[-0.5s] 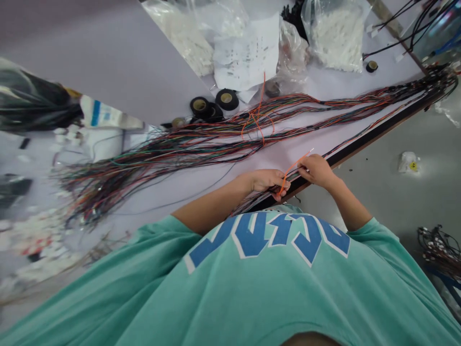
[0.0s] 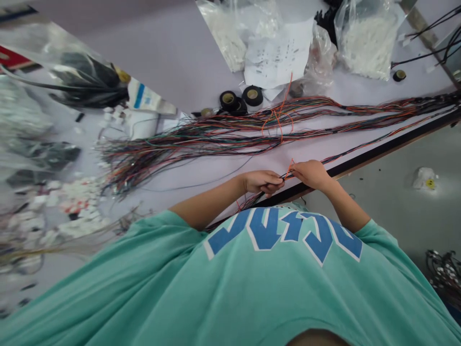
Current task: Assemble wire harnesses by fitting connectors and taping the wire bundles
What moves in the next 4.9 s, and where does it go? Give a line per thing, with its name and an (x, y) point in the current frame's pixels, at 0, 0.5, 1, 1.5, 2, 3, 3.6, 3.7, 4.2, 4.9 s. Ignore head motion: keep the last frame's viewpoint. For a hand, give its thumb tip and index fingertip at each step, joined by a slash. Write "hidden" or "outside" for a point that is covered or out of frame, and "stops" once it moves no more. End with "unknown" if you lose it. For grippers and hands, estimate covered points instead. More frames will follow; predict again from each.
left hand: (287, 184)/(276, 188) (286, 185)/(283, 186) (285, 181)/(285, 187) (288, 180)/(281, 180) (284, 172)/(280, 172) (289, 175)/(284, 185) (286, 183)/(281, 194) (286, 184)/(282, 195) (287, 184)/(282, 189) (285, 182)/(285, 181)
right hand: (291, 172)/(290, 173) (291, 175)/(289, 178) (289, 174)/(284, 177) (292, 184)/(285, 187) (292, 200)/(291, 201) (274, 188)/(273, 188) (338, 165)/(339, 163) (351, 153)/(343, 153) (306, 159)/(301, 167) (304, 155)/(298, 163)

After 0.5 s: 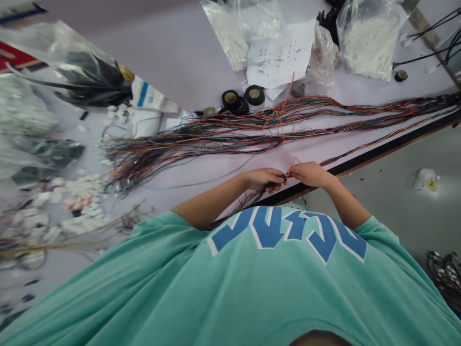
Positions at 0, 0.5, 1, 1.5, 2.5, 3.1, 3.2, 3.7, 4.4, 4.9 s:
left hand: (288, 184)/(284, 185) (286, 179)/(287, 186) (289, 179)/(283, 179) (285, 171)/(281, 171) (290, 174)/(286, 183) (288, 182)/(282, 193) (288, 183)/(283, 194) (289, 183)/(284, 187) (286, 181)/(286, 180) (290, 179)/(292, 180)
right hand: (292, 173)/(290, 177) (291, 172)/(285, 176) (293, 183)/(287, 186) (293, 198)/(292, 200) (275, 187)/(275, 187) (339, 164)/(340, 162) (352, 152)/(345, 153) (307, 158)/(303, 166) (306, 154)/(299, 162) (300, 158)/(299, 165)

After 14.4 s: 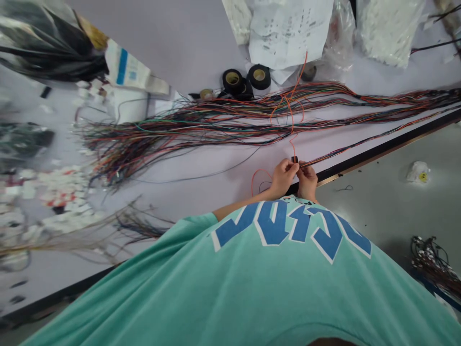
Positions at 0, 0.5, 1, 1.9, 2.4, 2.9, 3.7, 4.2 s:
thin multicolored wire bundle: (300, 166) (299, 169) (296, 167) (302, 164) (302, 162) (295, 152) (303, 156) (299, 155)
small black tape roll: (295, 161) (298, 159) (304, 164) hidden hidden hidden (323, 137) (322, 140)
left hand: (297, 165)/(293, 170) (297, 167)/(294, 175) (294, 168)/(296, 173) (299, 166)/(298, 168) (300, 167)/(298, 165) (294, 157)/(290, 157) (257, 171)/(261, 171) (219, 177)/(224, 171)
right hand: (296, 167)/(298, 163) (297, 170)/(298, 168) (301, 163)/(309, 153) (294, 173)/(292, 170) (293, 172)/(292, 169) (286, 181)/(286, 184) (322, 142)/(320, 128) (318, 141)/(317, 135)

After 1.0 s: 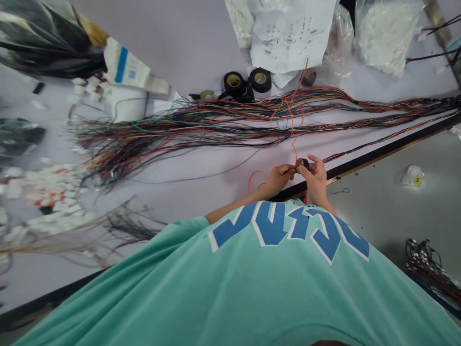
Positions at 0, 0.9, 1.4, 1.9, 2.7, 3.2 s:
thin multicolored wire bundle: (295, 169) (301, 166) (301, 164) (294, 154) (302, 158) (298, 158)
small black tape roll: (303, 166) hidden hidden hidden (322, 140) (321, 144)
left hand: (293, 171)/(295, 176) (298, 168)/(297, 170) (299, 170)/(296, 168) (293, 159)/(289, 159) (256, 173)/(260, 172) (218, 179)/(223, 172)
right hand: (300, 166)/(308, 156) (293, 175)/(291, 173) (292, 174)/(291, 171) (285, 183)/(285, 186) (320, 145)/(319, 132) (316, 145)/(316, 138)

